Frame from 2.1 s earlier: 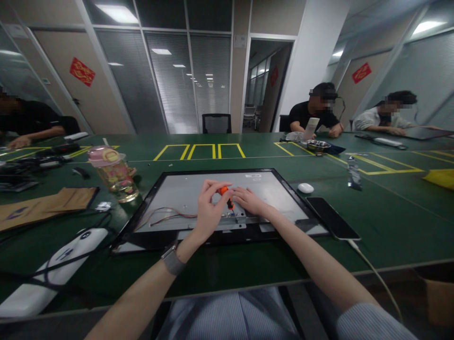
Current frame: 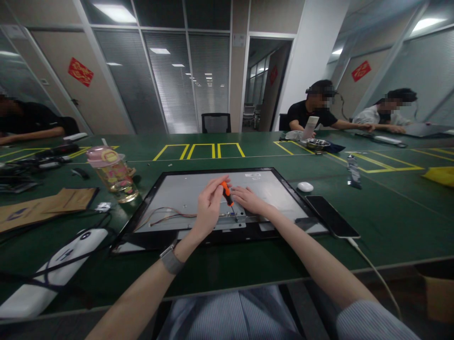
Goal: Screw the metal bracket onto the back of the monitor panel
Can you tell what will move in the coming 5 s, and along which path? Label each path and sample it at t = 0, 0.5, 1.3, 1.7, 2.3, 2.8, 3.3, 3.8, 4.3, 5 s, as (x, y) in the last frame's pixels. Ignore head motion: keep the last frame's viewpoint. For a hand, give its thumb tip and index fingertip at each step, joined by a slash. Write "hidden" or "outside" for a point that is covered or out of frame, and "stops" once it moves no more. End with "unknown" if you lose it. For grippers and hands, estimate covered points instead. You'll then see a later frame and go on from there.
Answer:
left hand: (222, 187)/(229, 178) (226, 189)/(229, 178) (225, 191)/(232, 179) (227, 191)/(231, 183) (221, 188)/(231, 183) (225, 189)/(231, 185) (222, 189)/(230, 181) (227, 191)/(232, 182) (232, 193)/(234, 187) (229, 192)/(236, 179)

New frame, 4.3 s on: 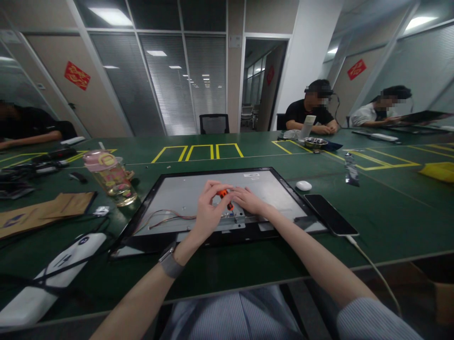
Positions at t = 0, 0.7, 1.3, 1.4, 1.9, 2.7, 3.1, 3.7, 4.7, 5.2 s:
orange and black screwdriver: (228, 203) (231, 201) (229, 201) (228, 201) (231, 200) (229, 199) (229, 199) (231, 199) (215, 195) (216, 197)
left hand: (230, 194)/(232, 188) (227, 193)/(234, 180) (227, 193)/(232, 182) (225, 193)/(231, 178) (232, 197)/(233, 180) (229, 193)/(231, 177) (228, 194)/(229, 179) (228, 195)/(230, 178) (218, 188)/(219, 176) (222, 190)/(223, 180)

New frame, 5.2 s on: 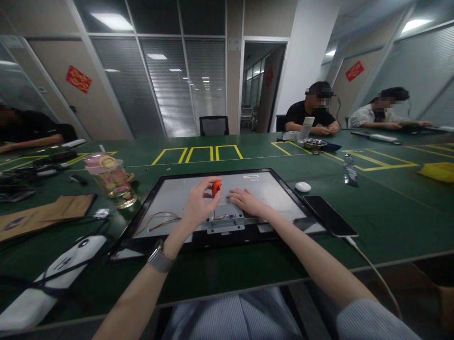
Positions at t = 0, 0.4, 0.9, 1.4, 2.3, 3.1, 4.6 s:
left hand: (221, 192)/(222, 181) (203, 183)/(213, 182) (204, 188)/(212, 185) (209, 188)/(213, 181) (205, 186)/(210, 178) (202, 185)/(211, 181) (209, 189)/(212, 185)

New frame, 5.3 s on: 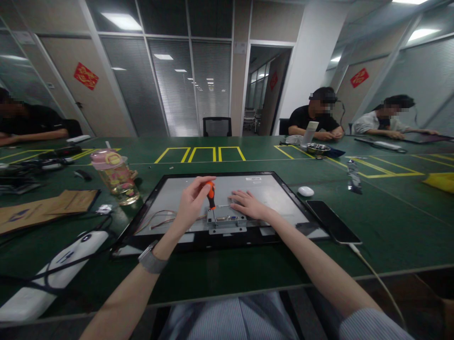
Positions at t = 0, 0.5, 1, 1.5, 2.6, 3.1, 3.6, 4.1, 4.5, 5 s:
left hand: (209, 187)/(216, 181) (208, 185)/(214, 185) (209, 186)/(216, 183) (209, 185)/(215, 180) (213, 187)/(218, 185) (208, 185)/(216, 180) (212, 188)/(217, 182) (217, 192)/(217, 183) (214, 190)/(216, 180) (215, 194)/(220, 181)

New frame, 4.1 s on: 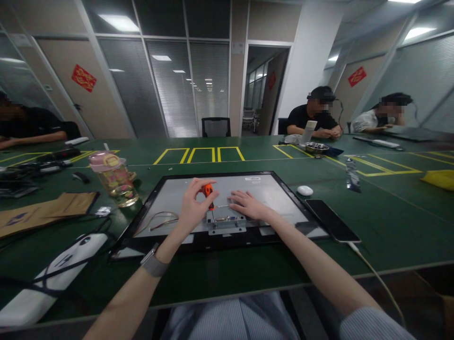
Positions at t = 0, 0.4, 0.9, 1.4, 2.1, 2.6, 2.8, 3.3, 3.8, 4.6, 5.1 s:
orange and black screwdriver: (211, 203) (211, 202) (214, 201) (215, 202) (213, 202) (214, 202) (214, 201) (213, 202) (218, 199) (226, 204) (235, 202)
left hand: (217, 193)/(216, 183) (213, 190)/(215, 180) (214, 194)/(219, 182) (214, 195)/(221, 183) (218, 198)/(219, 184) (217, 198)/(222, 183) (214, 195)/(220, 180) (214, 196)/(219, 180) (214, 191)/(213, 179) (225, 199)/(227, 188) (230, 194)/(243, 182)

